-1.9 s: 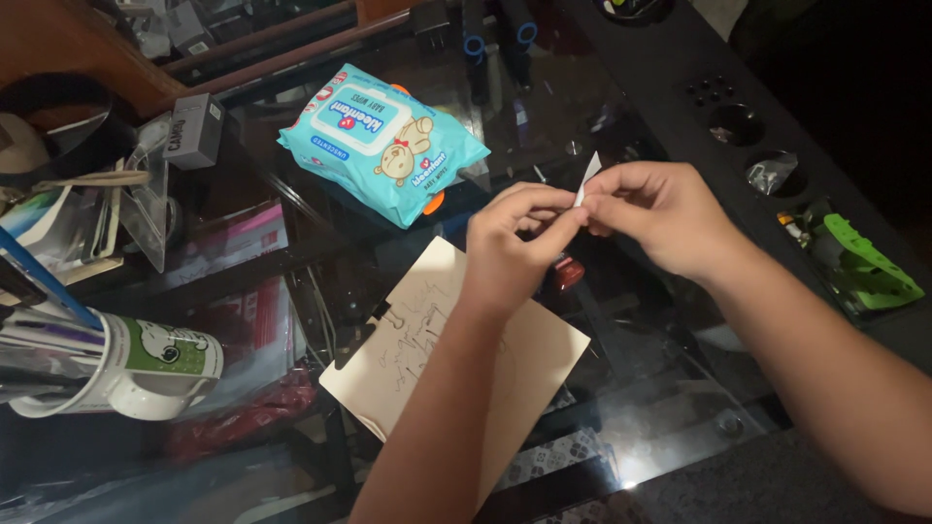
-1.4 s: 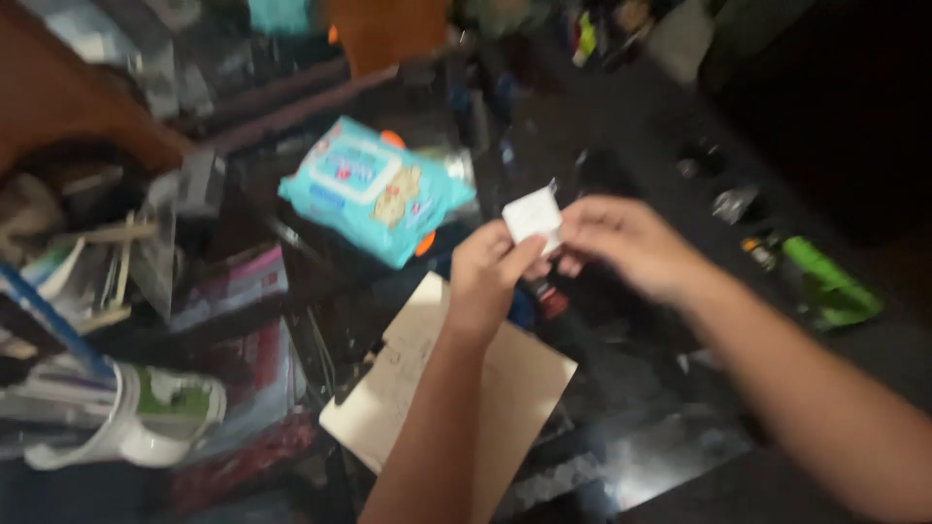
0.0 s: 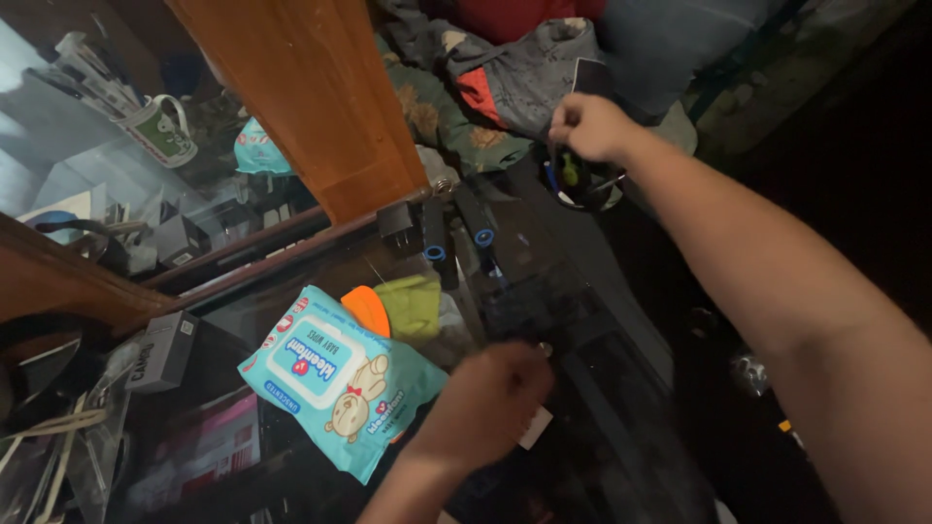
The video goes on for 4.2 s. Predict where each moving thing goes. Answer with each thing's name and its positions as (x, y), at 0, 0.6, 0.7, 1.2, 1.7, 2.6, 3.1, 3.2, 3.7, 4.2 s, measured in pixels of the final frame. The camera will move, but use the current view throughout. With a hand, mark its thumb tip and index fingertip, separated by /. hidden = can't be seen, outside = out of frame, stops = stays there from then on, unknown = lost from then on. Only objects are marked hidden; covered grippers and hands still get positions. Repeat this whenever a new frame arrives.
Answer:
blue pencil: (553, 175) hidden hidden hidden (536, 208) (479, 466) outside outside outside outside
left hand: (541, 374)/(540, 372) outside/(556, 488) outside/(551, 486) outside/(545, 498) outside outside (382, 494)/(426, 521) outside/(399, 517) outside outside
right hand: (553, 136)/(556, 130) (545, 162)/(543, 139) (539, 158)/(545, 128) (540, 179)/(546, 160) (599, 107)/(587, 121) (557, 369)/(540, 387) outside/(415, 505) outside/(406, 497) outside/(425, 469) (531, 395)/(488, 447)

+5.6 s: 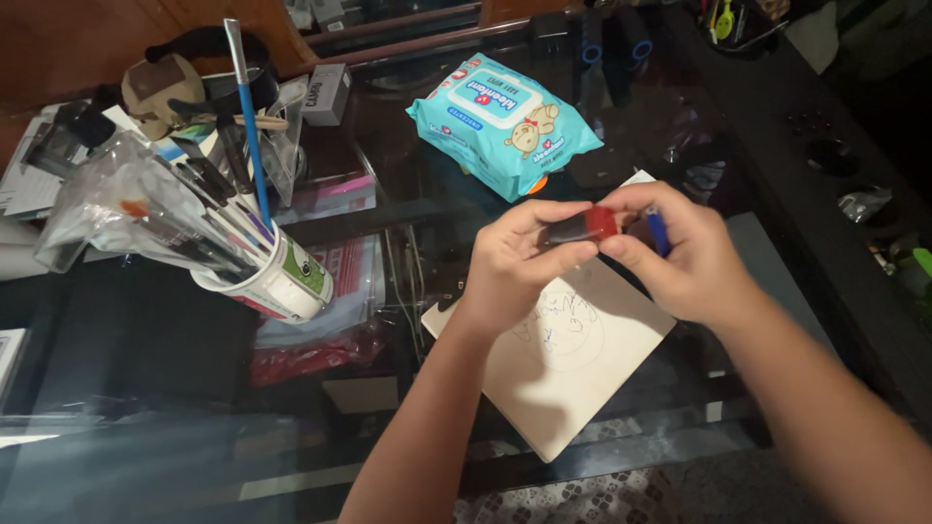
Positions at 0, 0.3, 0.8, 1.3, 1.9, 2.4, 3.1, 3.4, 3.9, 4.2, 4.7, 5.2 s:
red and black pencil sharpener: (581, 227) (567, 218) (554, 225) (537, 219) (518, 212) (527, 219) (542, 223) (520, 211) (510, 212) (530, 226) (517, 205) (475, 183)
blue pencil: (657, 231) (664, 247) (723, 242) (643, 186) (580, 217) (576, 227) (584, 235) (560, 225) (548, 231) (586, 254) (557, 222) (567, 224)
left hand: (587, 252)/(585, 207) (569, 238)/(567, 197) (533, 212)/(574, 219) (518, 197)/(548, 219) (505, 205)/(515, 207) (515, 213)/(521, 209) (525, 211)/(533, 211) (496, 189)/(504, 195) (484, 183)/(491, 191) (504, 191)/(518, 199) (485, 184)/(518, 189) (431, 166)/(469, 174)
right hand: (608, 245)/(607, 215) (610, 252)/(628, 223) (792, 107)/(729, 133) (752, 123)/(709, 140) (608, 219)/(606, 214) (602, 227)/(606, 232) (601, 226)/(604, 247) (577, 236)/(579, 223) (558, 247)/(559, 233) (575, 245)/(568, 252) (576, 231)/(571, 232) (594, 224)/(587, 235)

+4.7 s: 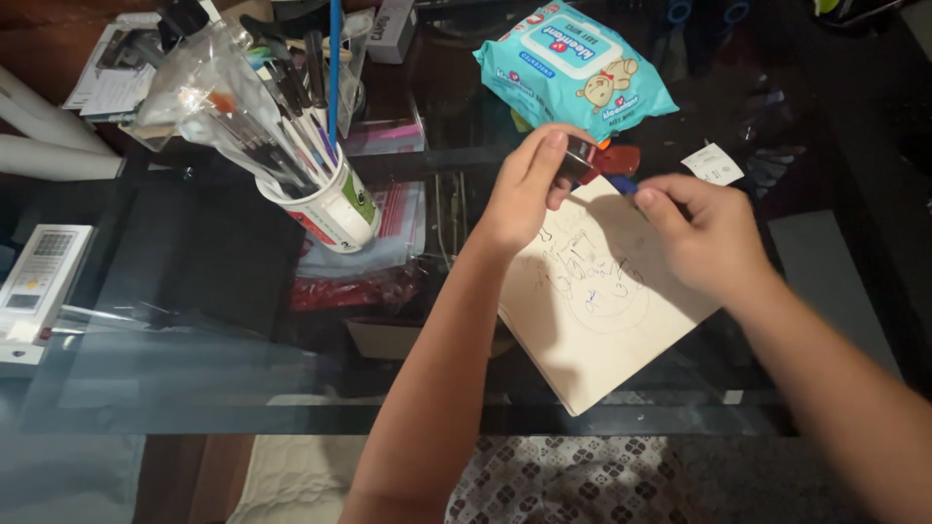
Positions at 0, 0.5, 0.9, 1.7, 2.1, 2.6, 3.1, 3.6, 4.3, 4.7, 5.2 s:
red and black pencil sharpener: (585, 162) (544, 134) (545, 149) (577, 166) (599, 171) (598, 176) (563, 141) (711, 69) (720, 51) (600, 92) (575, 155)
blue pencil: (623, 185) (632, 189) (640, 191) (642, 190) (632, 199) (637, 208) (626, 216) (668, 268) stops
green pencil: hidden hidden hidden hidden hidden hidden hidden hidden hidden outside (700, 110)
left hand: (556, 134)/(588, 145) (502, 109)/(537, 124) (518, 120)/(557, 148) (551, 130)/(578, 153) (574, 146)/(597, 156) (579, 151)/(595, 158) (530, 115)/(562, 129) (680, 42)/(707, 58) (694, 30)/(728, 50) (563, 78)/(598, 109) (545, 137)/(581, 158)
right hand: (641, 198)/(634, 199) (661, 192)/(650, 204) (668, 203)/(654, 205) (648, 200)/(650, 191) (652, 203)/(643, 217) (647, 196)/(636, 213) (648, 223)/(638, 225) (853, 48)/(851, 49) outside outside (825, 49)/(797, 67)

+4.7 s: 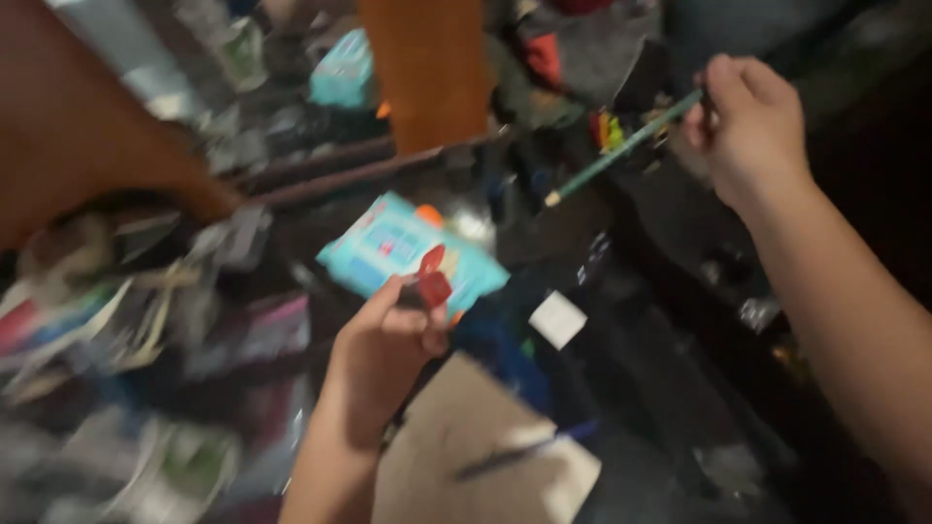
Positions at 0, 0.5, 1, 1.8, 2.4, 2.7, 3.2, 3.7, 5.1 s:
red and black pencil sharpener: (430, 287) (426, 344) (415, 341) (505, 223) (513, 206) (520, 208) (487, 237) (429, 337) (431, 335)
green pencil: (626, 147) (525, 280) (509, 358) hidden hidden hidden hidden hidden hidden
red pencil: hidden (604, 131) (604, 131) (604, 131) (604, 131) (596, 152) (581, 192) (562, 241) (510, 327)
left hand: (392, 283)/(433, 302) (392, 334)/(433, 343) (380, 332)/(418, 332) (472, 210)/(505, 214) (488, 190)/(516, 195) (495, 193)/(525, 205) (460, 223)/(490, 232) (422, 359)/(440, 337) (401, 323)/(426, 317)
right hand: (725, 57)/(706, 81) (598, 225)/(584, 239) (577, 278)/(572, 282) (683, 78)/(692, 76) (622, 109)/(634, 102) (593, 134)/(600, 111) (610, 120)/(619, 118) (637, 188)/(623, 194) (533, 341)/(539, 332)

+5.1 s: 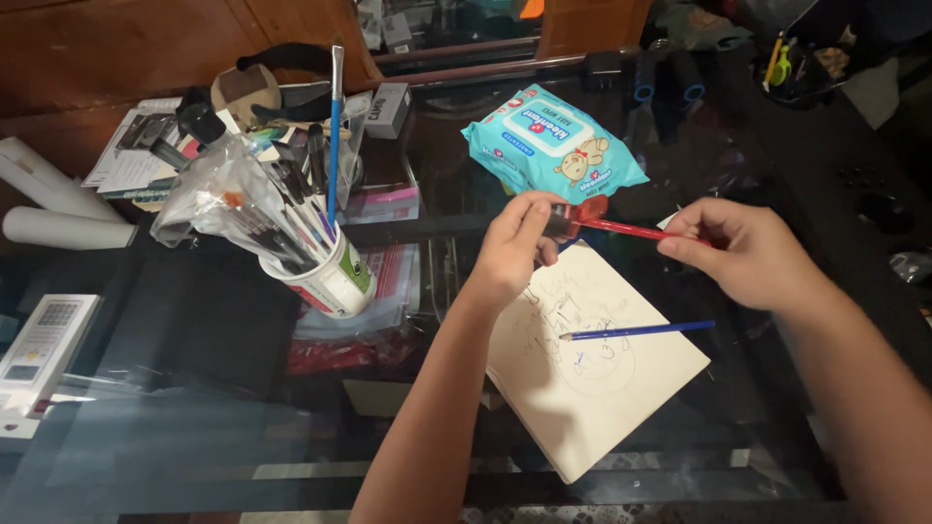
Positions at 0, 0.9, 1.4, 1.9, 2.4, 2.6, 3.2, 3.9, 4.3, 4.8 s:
red and black pencil sharpener: (565, 221) (569, 245) (721, 164) (685, 170) (640, 187) (596, 223) (576, 234) (719, 155) (722, 168) (781, 235)
blue pencil: (638, 330) (638, 330) (638, 330) (638, 330) (638, 330) (638, 330) (706, 238) (819, 59) hidden hidden
red pencil: (641, 231) (686, 184) (828, 145) (801, 66) (795, 59) stops
left hand: (541, 204)/(562, 205) (571, 212)/(576, 230) (765, 146)/(740, 164) (715, 138)/(694, 164) (667, 158)/(651, 186) (617, 188)/(613, 221) (586, 191)/(592, 225) (748, 118)/(736, 158) (746, 130)/(732, 167) (794, 246)/(784, 229)
right hand: (669, 243)/(672, 240) (729, 191)/(725, 214) (864, 147)/(856, 156) (805, 56)/(811, 60) (757, 60)/(772, 44) (677, 254)/(676, 252) (740, 242)/(743, 229) (829, 45)/(834, 45) (786, 82)/(813, 63) (882, 239)/(878, 219)

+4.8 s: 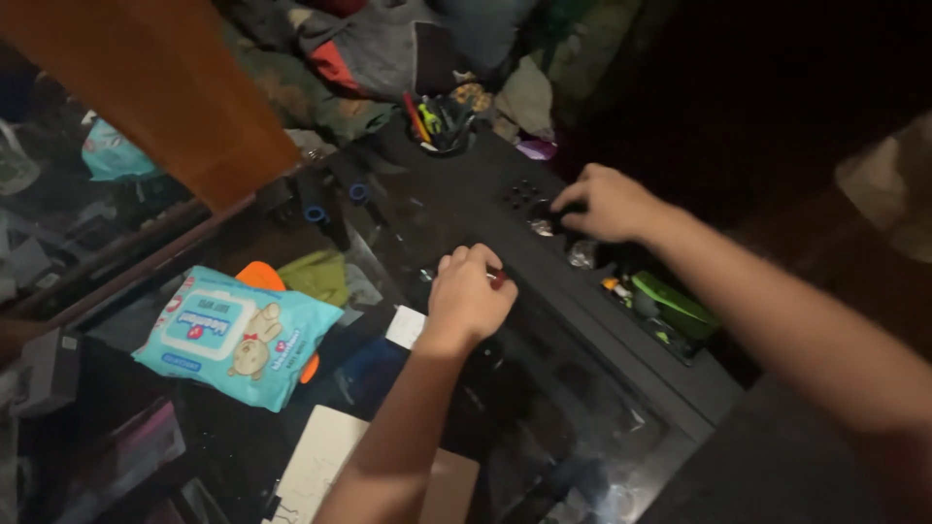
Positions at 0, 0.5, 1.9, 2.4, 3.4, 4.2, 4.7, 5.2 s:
silver metal ring: hidden hidden (388, 378) (395, 379) (410, 385) (433, 385) stops
small round white piece: hidden hidden (530, 256) (530, 256) (530, 256) (480, 310) (446, 346) (390, 406)
left hand: (507, 281)/(494, 268) (503, 294)/(486, 264) (399, 393)/(411, 356) (392, 389)/(390, 359) (410, 391)/(403, 379) (406, 386)/(405, 375) (430, 405)/(391, 364) (410, 400)/(402, 369)
right hand: (571, 226)/(561, 210) (554, 236)/(545, 227) (457, 376)/(461, 370) (423, 352)/(411, 347) (446, 369)/(427, 351) (559, 205)/(557, 197) (471, 346)/(453, 333) (422, 325)/(432, 349)

